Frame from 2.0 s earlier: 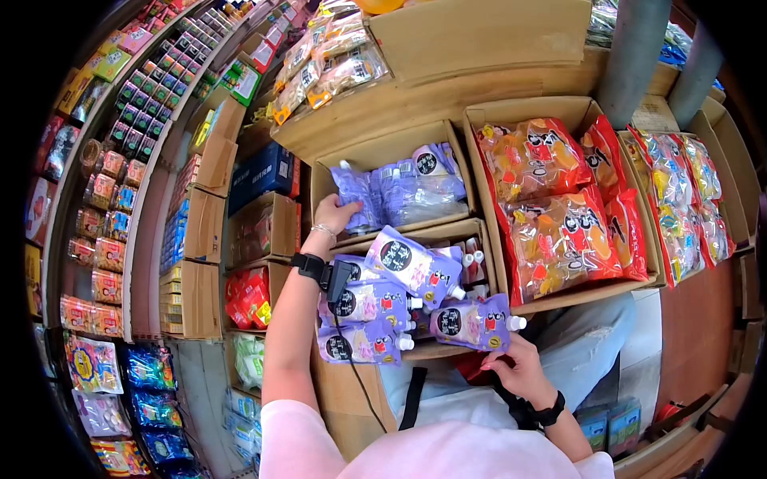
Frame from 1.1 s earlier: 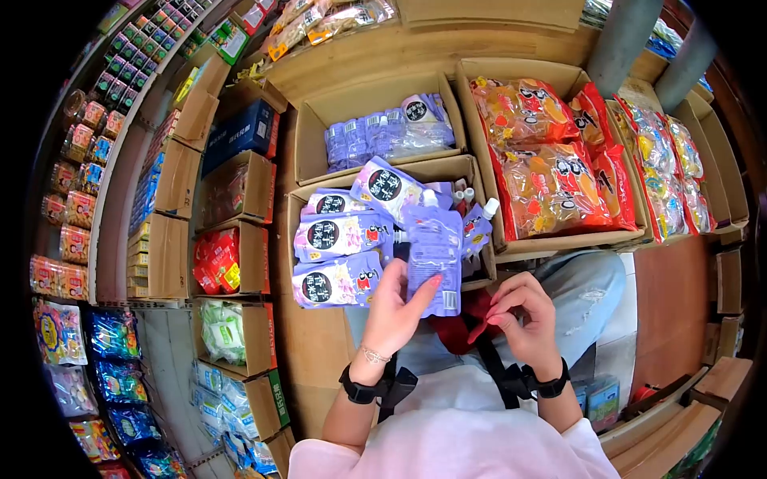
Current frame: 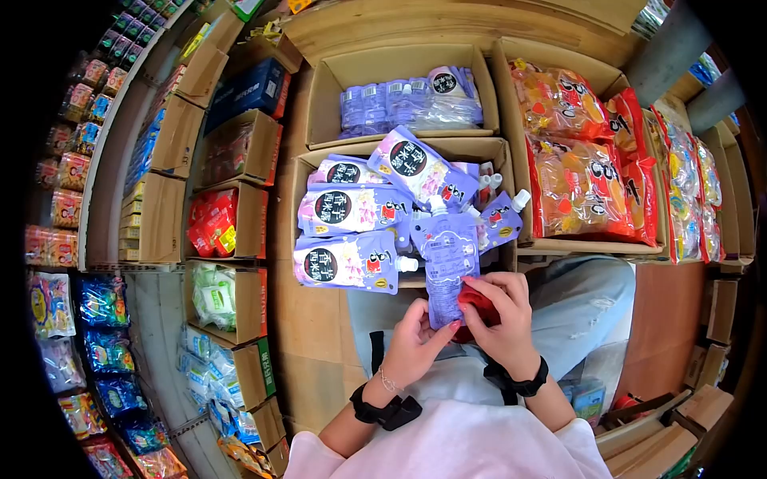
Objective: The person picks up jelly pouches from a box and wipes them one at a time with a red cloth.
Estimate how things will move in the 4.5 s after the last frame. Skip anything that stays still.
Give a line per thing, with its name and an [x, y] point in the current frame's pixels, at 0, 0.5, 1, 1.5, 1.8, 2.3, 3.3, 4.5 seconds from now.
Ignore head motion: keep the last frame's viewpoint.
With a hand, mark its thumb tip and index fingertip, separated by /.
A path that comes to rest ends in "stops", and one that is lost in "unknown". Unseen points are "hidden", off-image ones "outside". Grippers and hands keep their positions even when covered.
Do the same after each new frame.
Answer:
purple spouted jelly pouch: [448, 263] [445, 258] [444, 256] [444, 254] [450, 265] [474, 259] [463, 264] [461, 278]
red cloth: [476, 308] [469, 318] [469, 311] [465, 318] [485, 307] [459, 321] [477, 299] [472, 288]
left hand: [455, 327]/[447, 312] [439, 312]/[433, 302] [441, 317]/[455, 319] [430, 298]/[448, 320] [433, 313]/[449, 339] [441, 307]/[451, 334] [443, 313]/[448, 327] [450, 338]/[448, 331]
right hand: [468, 302]/[471, 278] [468, 307]/[466, 288] [460, 296]/[464, 285] [457, 306]/[458, 294] [488, 305]/[498, 296] [465, 318]/[463, 310] [480, 284]/[485, 284] [475, 272]/[472, 269]

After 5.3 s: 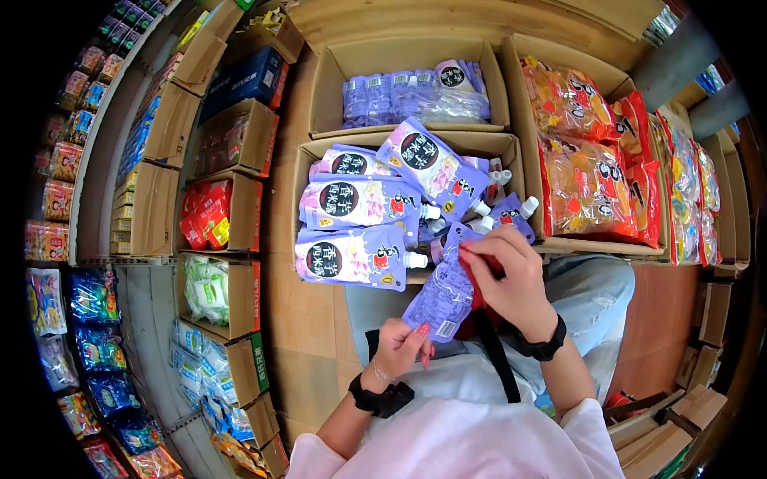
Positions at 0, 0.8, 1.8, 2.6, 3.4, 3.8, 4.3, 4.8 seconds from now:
purple spouted jelly pouch: [448, 287] [452, 292] [442, 282] [446, 280] [444, 279] [435, 291] [437, 300] [454, 266]
red cloth: [476, 283] [473, 279] [461, 290] [503, 292] [467, 314] [475, 307] [478, 309] [486, 301]
left hand: [427, 327]/[426, 349] [438, 344]/[437, 347] [420, 330]/[424, 350] [413, 320]/[416, 354] [412, 317]/[410, 354] [408, 335]/[400, 365] [408, 347]/[400, 374] [433, 317]/[430, 313]
right hand: [470, 256]/[474, 248] [464, 266]/[468, 261] [455, 281]/[457, 275] [445, 314]/[446, 312] [469, 297]/[467, 295] [481, 269]/[483, 265] [473, 282]/[477, 277] [520, 270]/[524, 266]

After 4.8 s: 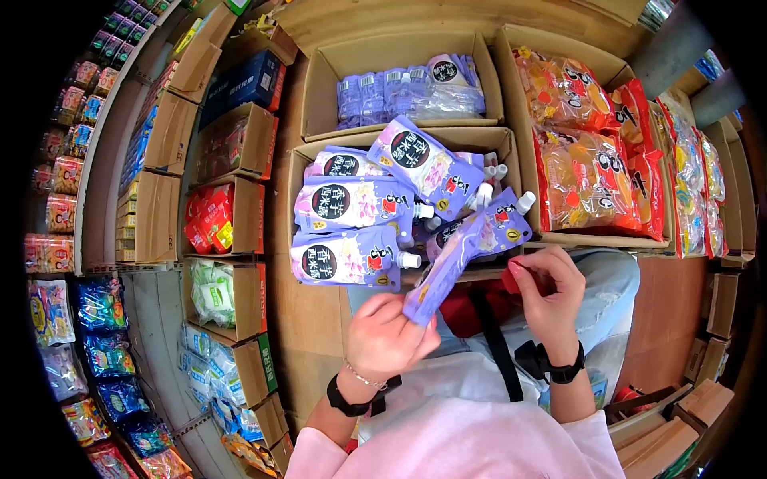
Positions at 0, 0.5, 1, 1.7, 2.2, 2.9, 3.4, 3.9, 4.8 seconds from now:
purple spouted jelly pouch: [447, 266] [465, 263] [469, 260] [467, 270] [465, 269] [463, 272] [464, 270] [466, 270] [470, 286]
red cloth: [482, 301] [480, 299] [479, 318] [501, 292] [495, 299] [476, 311] [515, 290] [451, 305] [455, 291]
left hand: [427, 318]/[424, 313] [449, 331]/[441, 325] [466, 325]/[474, 322] [467, 335]/[467, 322] [462, 334]/[463, 318] [458, 338]/[460, 318] [463, 341]/[462, 327] [463, 338]/[462, 329] [462, 332]/[445, 288]
right hand: [516, 268]/[520, 264] [472, 276]/[473, 268] [472, 311]/[473, 304] [508, 270]/[513, 267] [499, 279]/[503, 277] [479, 305]/[479, 302] [451, 329]/[445, 328] [454, 304]/[452, 301] [460, 287]/[460, 282]

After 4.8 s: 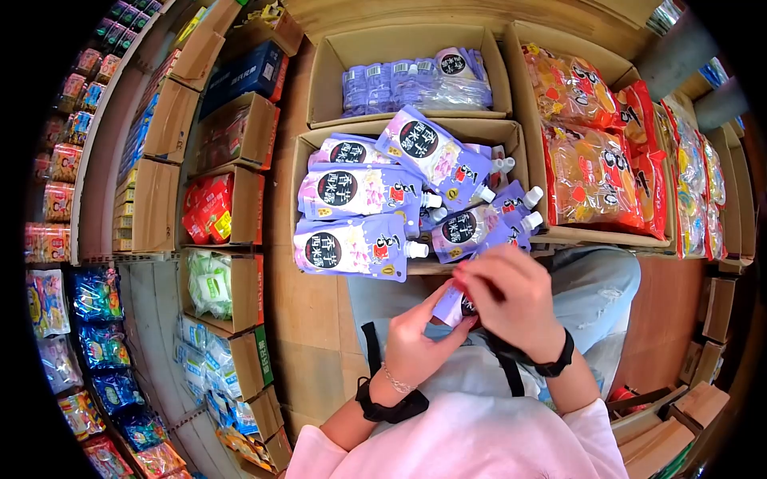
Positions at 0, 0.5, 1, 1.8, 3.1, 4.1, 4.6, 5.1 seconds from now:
purple spouted jelly pouch: [477, 278] [476, 271] [477, 270] [464, 270] [462, 270] [494, 288] [475, 260] [474, 258]
red cloth: [465, 281] [490, 283] [513, 284] [494, 289] [501, 293] [518, 300] [497, 308] [476, 308]
left hand: [468, 324]/[452, 279] [464, 324]/[452, 287] [461, 325]/[448, 291] [452, 320]/[445, 299] [450, 317]/[444, 295] [446, 322]/[459, 300] [440, 309]/[466, 292] [463, 304]/[461, 288]
right hand: [469, 277]/[470, 272] [465, 295]/[460, 292] [460, 310]/[454, 302] [507, 240]/[512, 235] [509, 260]/[518, 262] [518, 299]/[533, 299] [485, 301]/[493, 297] [475, 289]/[478, 284]

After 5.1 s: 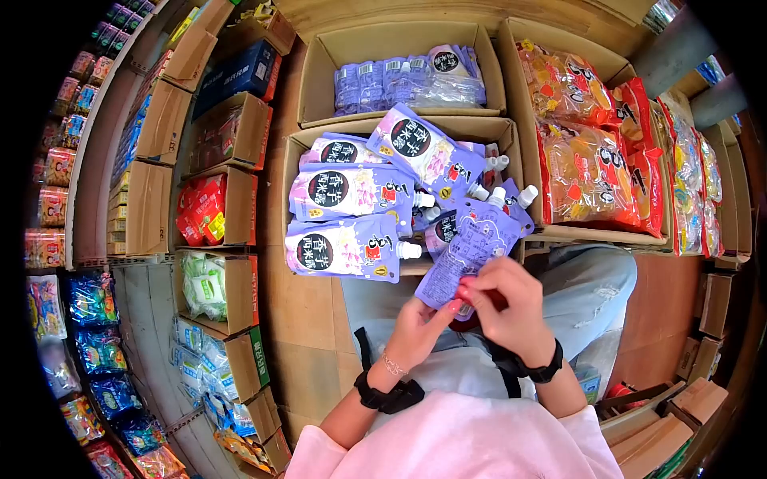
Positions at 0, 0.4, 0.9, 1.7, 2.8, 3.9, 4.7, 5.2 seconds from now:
purple spouted jelly pouch: [469, 257] [465, 256] [452, 276] [447, 283] [491, 210] stops
purple spouted jelly pouch: [407, 86] [407, 86] [407, 86] [407, 86] [407, 86] [407, 86] [406, 82] [333, 46]
red cloth: [470, 309] [464, 303] [463, 295] [481, 297] [477, 300] [488, 286] stops
left hand: [457, 304]/[456, 289] [455, 306]/[453, 290] [451, 320]/[443, 301] [445, 329]/[437, 316] [439, 234]/[473, 209] [396, 108]/[379, 106] [412, 95]/[396, 100] [339, 52]/[334, 53]
right hand: [469, 289]/[472, 285] [463, 280]/[465, 273] [457, 274]/[460, 270] [479, 262]/[486, 258] [478, 290]/[482, 286] [491, 289]/[489, 284] stops

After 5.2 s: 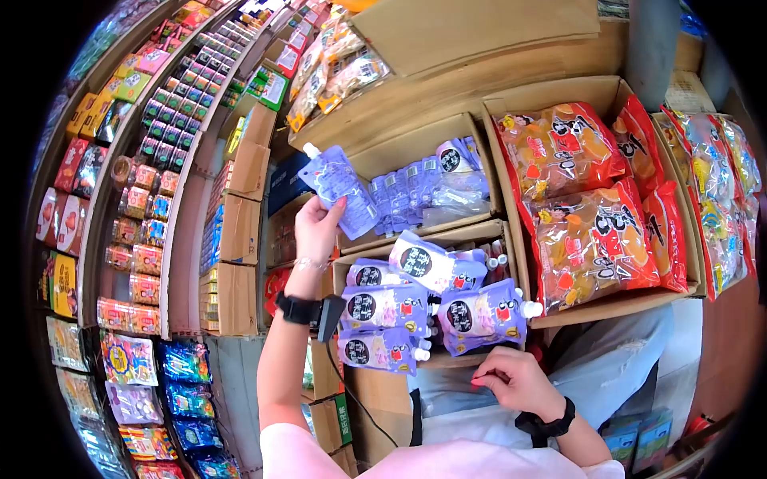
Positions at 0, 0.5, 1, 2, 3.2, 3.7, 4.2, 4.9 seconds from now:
purple spouted jelly pouch: [340, 192] [438, 336] [429, 349] [432, 339] [438, 353] [436, 367] [443, 370] [430, 371]
red cloth: [482, 381] [481, 389] [468, 395] [464, 391] [410, 410] [428, 398] [432, 408] [433, 394]
left hand: [343, 200]/[341, 200] [441, 359]/[433, 349] [424, 376]/[390, 339] [415, 373]/[433, 387] [443, 420]/[434, 401] [436, 425]/[434, 403] [439, 429]/[438, 407] [411, 411]/[426, 392]
right hand: [482, 381]/[480, 378] [491, 392]/[494, 391] [468, 386]/[471, 384] [478, 395]/[482, 392] [420, 408]/[412, 402] [427, 396]/[421, 390] [425, 406]/[417, 400] [433, 394]/[434, 396]

